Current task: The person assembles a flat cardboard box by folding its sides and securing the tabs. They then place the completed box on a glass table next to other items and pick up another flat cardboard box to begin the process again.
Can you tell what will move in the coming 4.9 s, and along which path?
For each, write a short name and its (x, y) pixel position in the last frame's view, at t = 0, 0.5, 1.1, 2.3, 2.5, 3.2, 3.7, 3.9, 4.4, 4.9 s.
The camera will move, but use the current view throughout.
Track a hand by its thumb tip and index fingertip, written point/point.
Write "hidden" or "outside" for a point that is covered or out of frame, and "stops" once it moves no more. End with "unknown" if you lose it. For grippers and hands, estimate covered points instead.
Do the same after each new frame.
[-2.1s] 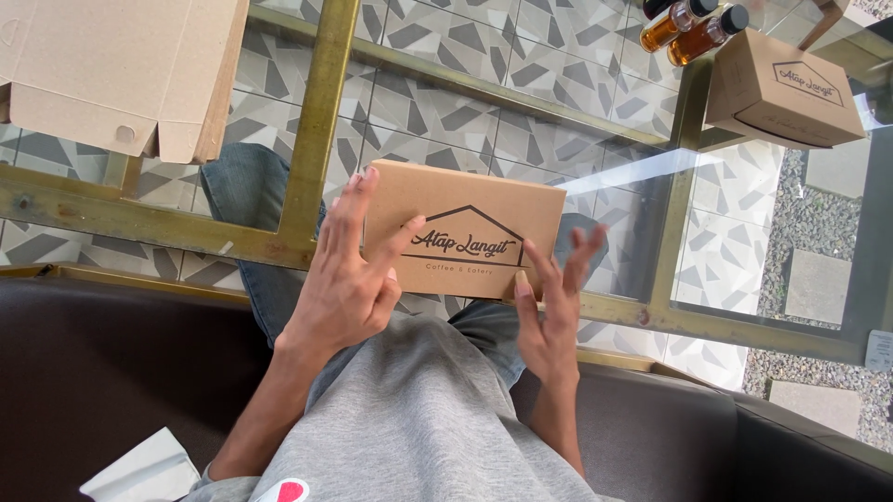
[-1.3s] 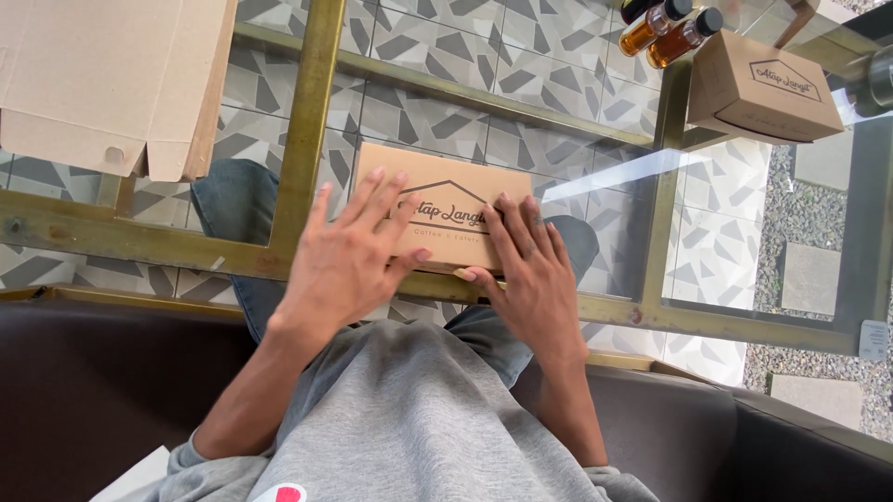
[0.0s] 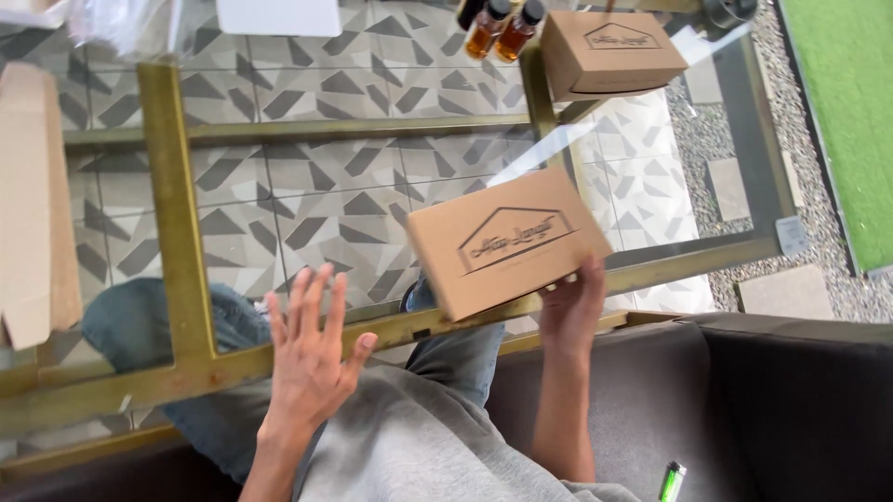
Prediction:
assembled brown Atap Langit box: (508, 240) (630, 175) (640, 161) (636, 128) (636, 127) (637, 127) (599, 136) stops
left hand: (372, 334)/(341, 276) (380, 311)/(339, 264) (379, 308)/(340, 262) (384, 314)/(347, 263) (384, 313)/(347, 263) (384, 314)/(349, 264) (341, 326)/(336, 301) (289, 337)/(291, 318) outside outside
right hand: (590, 260)/(575, 236) (707, 190)/(695, 189) (582, 195)/(635, 173) (574, 179)/(664, 133) (573, 179)/(662, 135) (571, 176)/(657, 134) (565, 242)/(559, 254) (522, 263)/(511, 269) (231, 323)/(215, 312) (29, 357)/outside

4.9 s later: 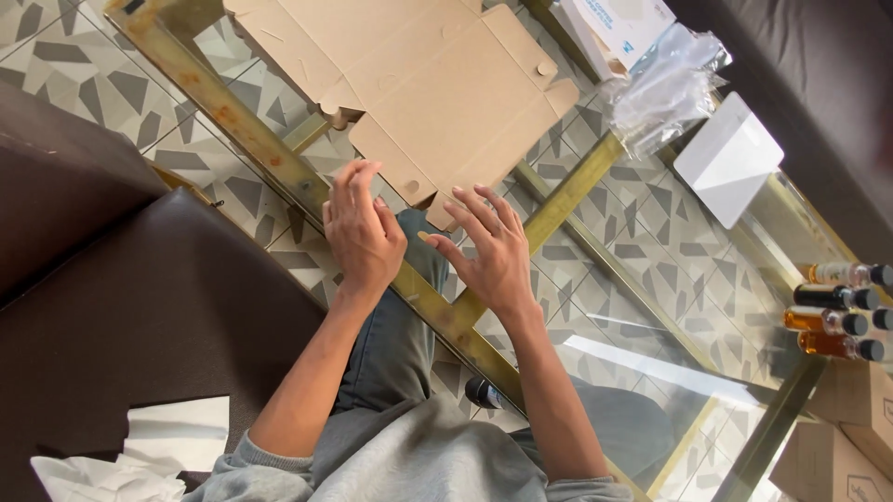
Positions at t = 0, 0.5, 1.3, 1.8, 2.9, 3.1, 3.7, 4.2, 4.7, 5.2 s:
flat brown cardboard box blank: (398, 70) (398, 70) (398, 70) (408, 62) (444, 105) (450, 113) (486, 187) (488, 202) (507, 197) (497, 172)
left hand: (376, 203)/(378, 164) (378, 205)/(380, 165) (382, 204)/(385, 171) (390, 208)/(381, 160) (394, 212)/(389, 190) (393, 210)/(384, 197) (415, 210)/(387, 174) (427, 223)/(368, 161) (423, 228)/(392, 173) (425, 223)/(403, 185)
right hand: (429, 233)/(445, 206) (431, 221)/(440, 207) (457, 202)/(452, 194) (476, 192)/(467, 185) (560, 224)/(548, 226) (540, 243)/(569, 230) (588, 320)/(609, 301) (571, 341)/(601, 297) (582, 334)/(614, 287) (585, 292)/(611, 248)

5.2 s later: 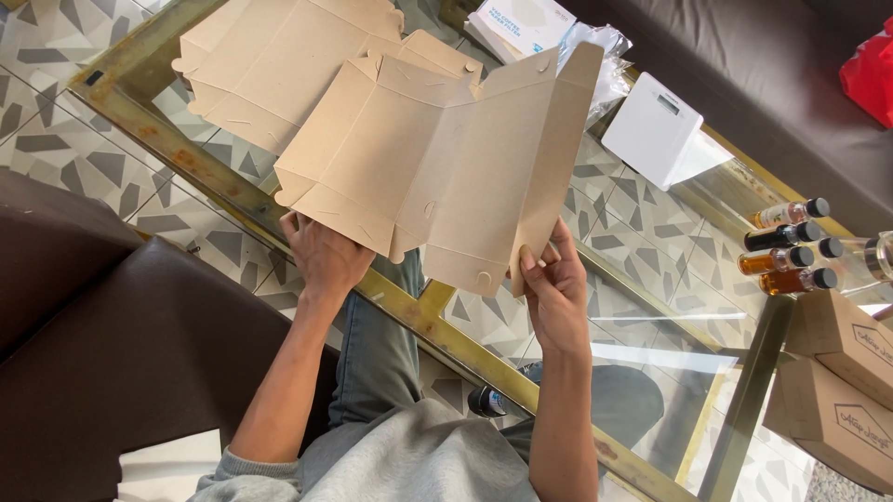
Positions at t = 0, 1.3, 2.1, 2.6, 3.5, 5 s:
flat brown cardboard box blank: (435, 167) (562, 220) (603, 313) (602, 310) (594, 308) (592, 285)
flat brown cardboard box blank: (300, 63) (331, 94) (345, 89) (344, 91) (342, 82) (342, 82)
left hand: (376, 221)/(352, 191) (362, 218)/(347, 175) (475, 199)/(428, 147) (429, 212)/(411, 160) (466, 265)/(468, 231) unknown
right hand: (527, 256)/(545, 214) (623, 340)/(655, 308) (672, 418)/(690, 422) (668, 414)/(680, 415) (658, 409)/(674, 410) (585, 355)/(617, 333)

